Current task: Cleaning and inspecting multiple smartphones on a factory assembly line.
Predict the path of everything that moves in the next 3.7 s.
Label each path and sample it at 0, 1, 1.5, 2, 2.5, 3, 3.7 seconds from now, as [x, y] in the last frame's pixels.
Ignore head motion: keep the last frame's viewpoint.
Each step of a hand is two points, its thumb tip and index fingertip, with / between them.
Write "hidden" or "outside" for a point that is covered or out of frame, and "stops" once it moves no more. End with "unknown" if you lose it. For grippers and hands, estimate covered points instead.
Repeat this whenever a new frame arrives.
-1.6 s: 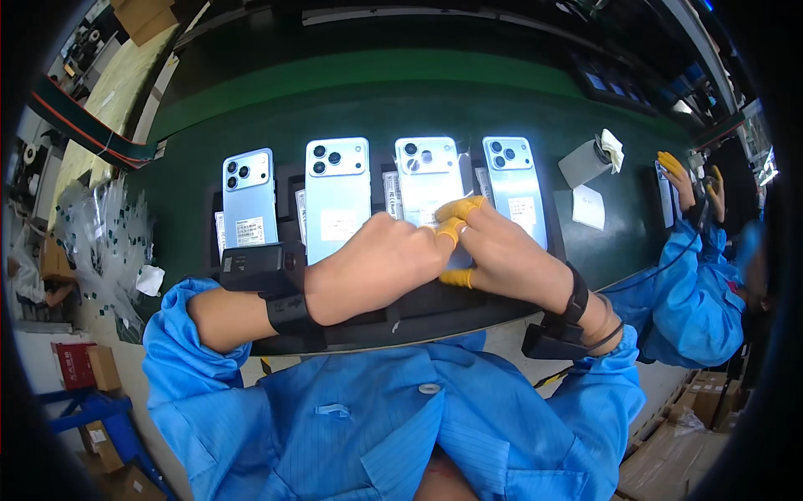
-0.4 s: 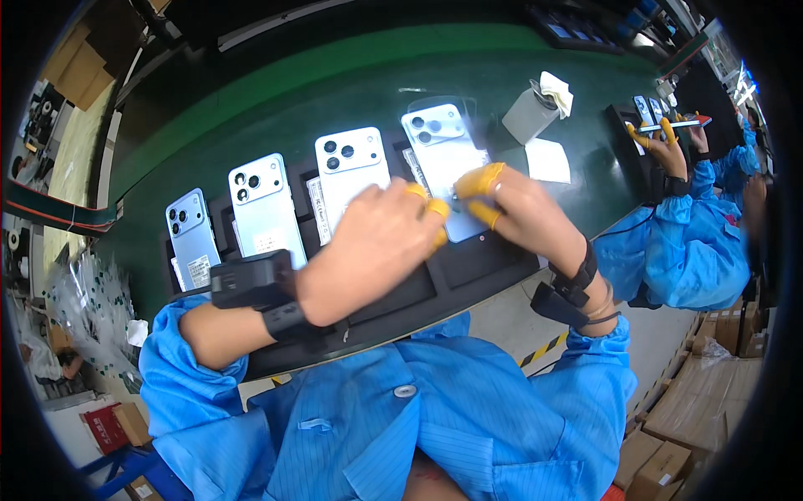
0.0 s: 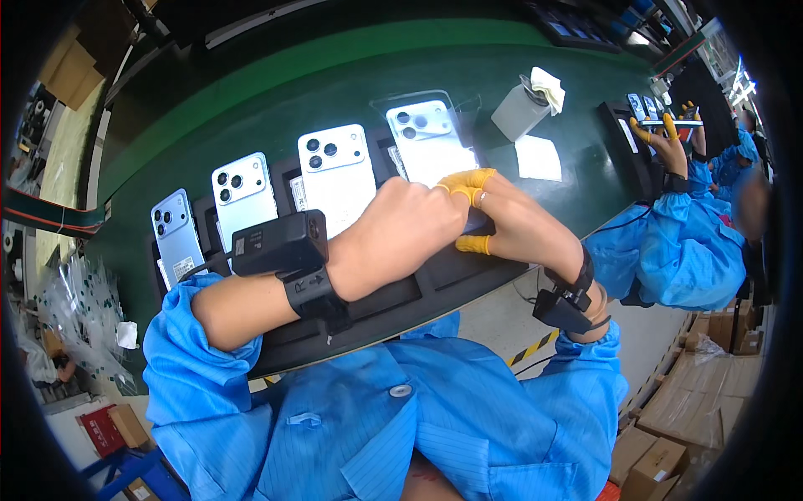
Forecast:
clear plastic protective films: [429, 134] [419, 123] [439, 44] [127, 145] [101, 285] hidden hidden
left hand: [443, 222]/[436, 215] [438, 238]/[444, 220] [443, 222]/[453, 203] [106, 229]/[91, 213] [89, 315]/[90, 310] [43, 357]/[32, 338] [401, 307]/[419, 280]
right hand: [471, 234]/[458, 204] [460, 137]/[456, 131] [552, 32]/[547, 12] [443, 205]/[436, 95] [482, 153]/[481, 82] [589, 96]/[599, 63] [559, 107]/[558, 88]

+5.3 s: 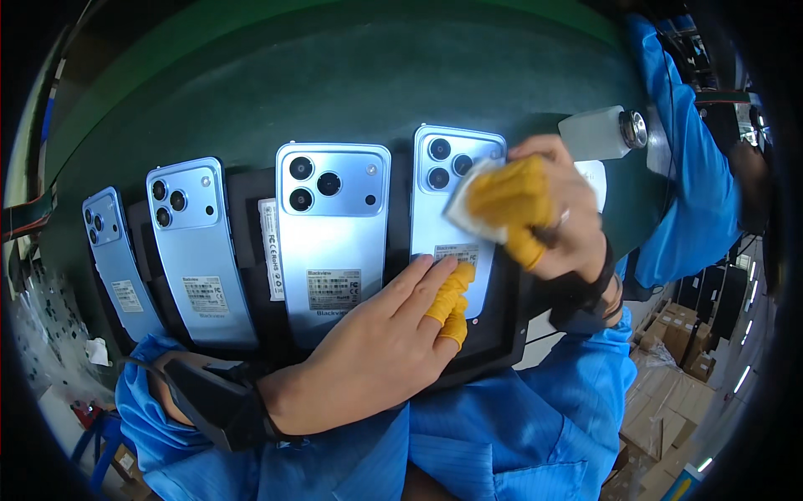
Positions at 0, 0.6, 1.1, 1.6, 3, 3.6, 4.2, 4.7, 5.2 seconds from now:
folded white cleaning wipe: [474, 202] [492, 116] [467, 121] [480, 143] [505, 164] [505, 228] [503, 193] [535, 160] [497, 185]
left hand: [434, 347]/[427, 331] [431, 336]/[430, 317] [431, 337]/[431, 319] [427, 333]/[433, 316] [420, 330]/[431, 308] [424, 332]/[434, 315] [428, 333]/[440, 309] stops
right hand: [494, 223]/[500, 223] [513, 147]/[520, 125] [498, 148]/[499, 133] [497, 174]/[493, 154] [510, 197]/[514, 188] [514, 248]/[513, 238] [509, 230]/[508, 212] [544, 186]/[554, 165] [496, 217]/[508, 207]

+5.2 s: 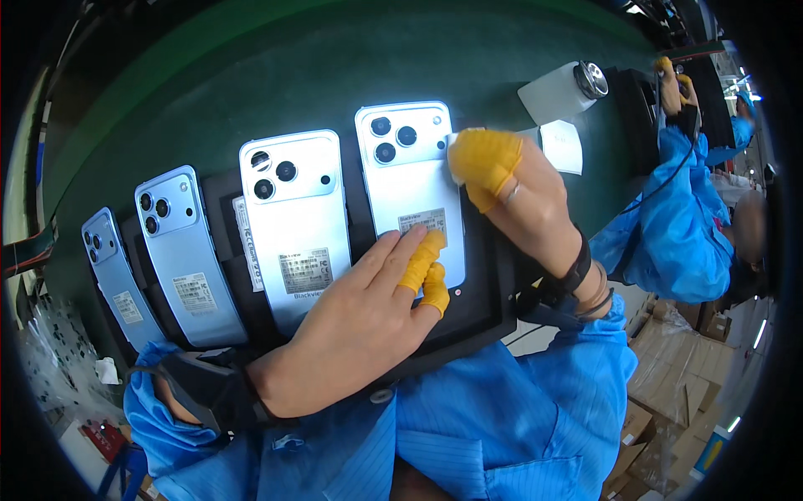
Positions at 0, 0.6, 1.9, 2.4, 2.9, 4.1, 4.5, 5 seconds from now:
folded white cleaning wipe: [459, 157] [459, 128] [469, 153] [484, 119] [468, 132] [468, 146] [416, 123] [382, 152]
right hand: [464, 188]/[472, 175] [462, 165]/[467, 151] [471, 191]/[471, 177] [500, 142]/[503, 123] [472, 149]/[472, 125] [477, 164]/[477, 142] [441, 153]/[435, 139] [425, 170]/[415, 164]

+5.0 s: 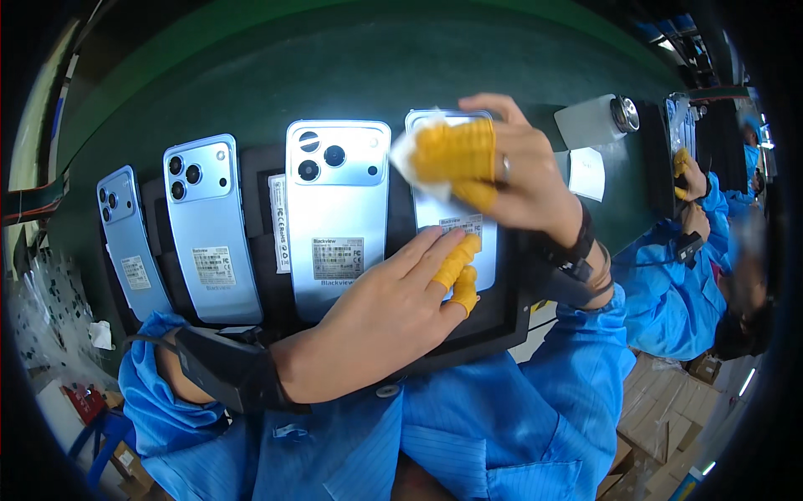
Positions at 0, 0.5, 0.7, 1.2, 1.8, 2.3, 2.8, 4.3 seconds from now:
folded white cleaning wipe: [420, 154] [476, 184] [526, 116] [519, 146] [457, 104] [484, 152] [488, 131] [454, 151]
left hand: [435, 311]/[447, 288] [436, 304]/[446, 281] [439, 305]/[450, 282] [431, 304]/[449, 279] [429, 311]/[441, 292] [432, 314]/[443, 296] [437, 312]/[452, 292] [418, 316]/[433, 294]
right hand: [458, 178]/[451, 171] [500, 198]/[499, 190] [541, 139]/[540, 118] [543, 162]/[544, 141] [485, 129]/[487, 106] [517, 158]/[504, 154] [518, 144]/[504, 138] [492, 158]/[475, 153]

